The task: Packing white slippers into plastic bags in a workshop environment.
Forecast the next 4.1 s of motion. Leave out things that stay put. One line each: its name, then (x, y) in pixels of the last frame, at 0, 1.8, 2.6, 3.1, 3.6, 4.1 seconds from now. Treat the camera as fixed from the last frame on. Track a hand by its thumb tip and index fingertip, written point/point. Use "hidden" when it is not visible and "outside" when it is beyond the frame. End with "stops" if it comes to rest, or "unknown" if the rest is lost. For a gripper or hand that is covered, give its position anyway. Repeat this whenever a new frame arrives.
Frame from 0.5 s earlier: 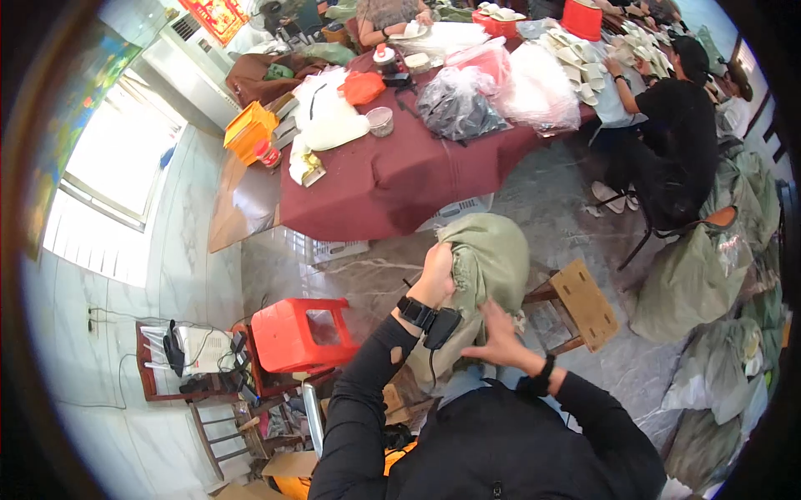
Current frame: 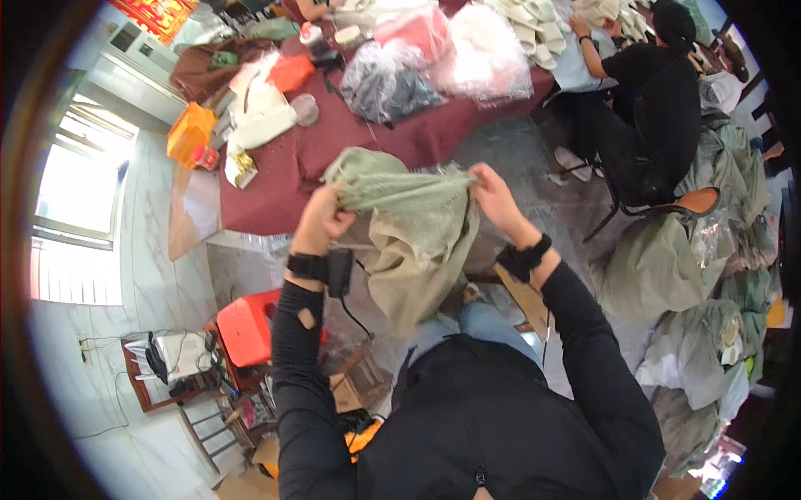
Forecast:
green woven sack: (413, 231) (312, 215) (418, 231) (369, 202) (347, 181) (401, 214)
left hand: (353, 184)/(359, 183) (197, 258)/(195, 242) (356, 197)/(369, 199) (272, 161)/(294, 158) (197, 193)/(210, 193) (378, 239)/(364, 200)
right hand: (471, 187)/(467, 180) (397, 211)/(400, 196) (370, 306)/(371, 301) (425, 235)/(440, 215) (471, 114)/(471, 111) (418, 183)/(413, 180)

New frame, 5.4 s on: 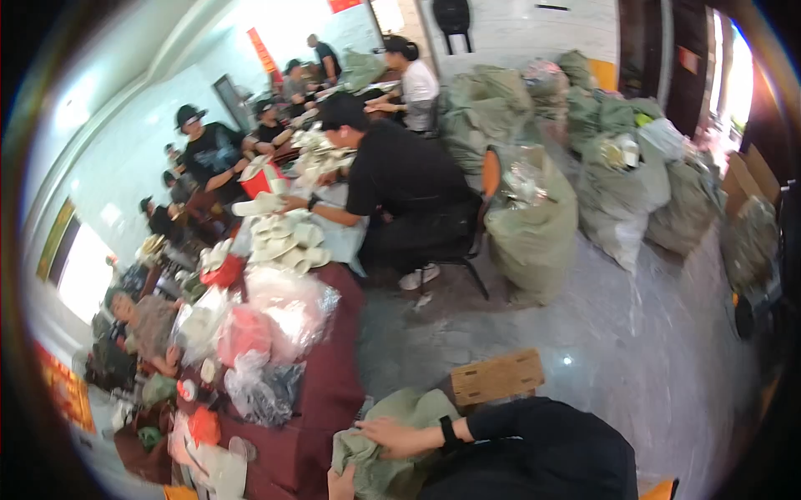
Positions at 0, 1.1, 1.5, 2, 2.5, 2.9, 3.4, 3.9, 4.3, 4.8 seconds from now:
green woven sack: (394, 444) (396, 455) (400, 454) (392, 458) (317, 454) (301, 453) (282, 449) (317, 444) (307, 445) (284, 442)
clear plastic bag with black contents: (265, 387) (265, 387) (265, 387) (265, 387) (265, 387) (265, 387) (265, 387) (267, 390) (227, 384) (226, 419)
left hand: (361, 464)/(358, 449) (352, 467)/(337, 450) (364, 473)/(341, 450) (373, 470)/(374, 459) (281, 453)/(258, 433) (301, 464)/(286, 455) (275, 467)/(264, 447) (297, 459)/(286, 447) (288, 457)/(281, 448) (287, 451)/(279, 445)
right hand: (378, 454)/(353, 428) (380, 437)/(380, 446) (402, 470)/(389, 465) (409, 433)/(398, 435) (312, 409)/(300, 404) (281, 423)/(265, 416) (260, 422)/(250, 411) (270, 390)/(261, 386) (230, 365)/(220, 355) (228, 399)/(220, 390)

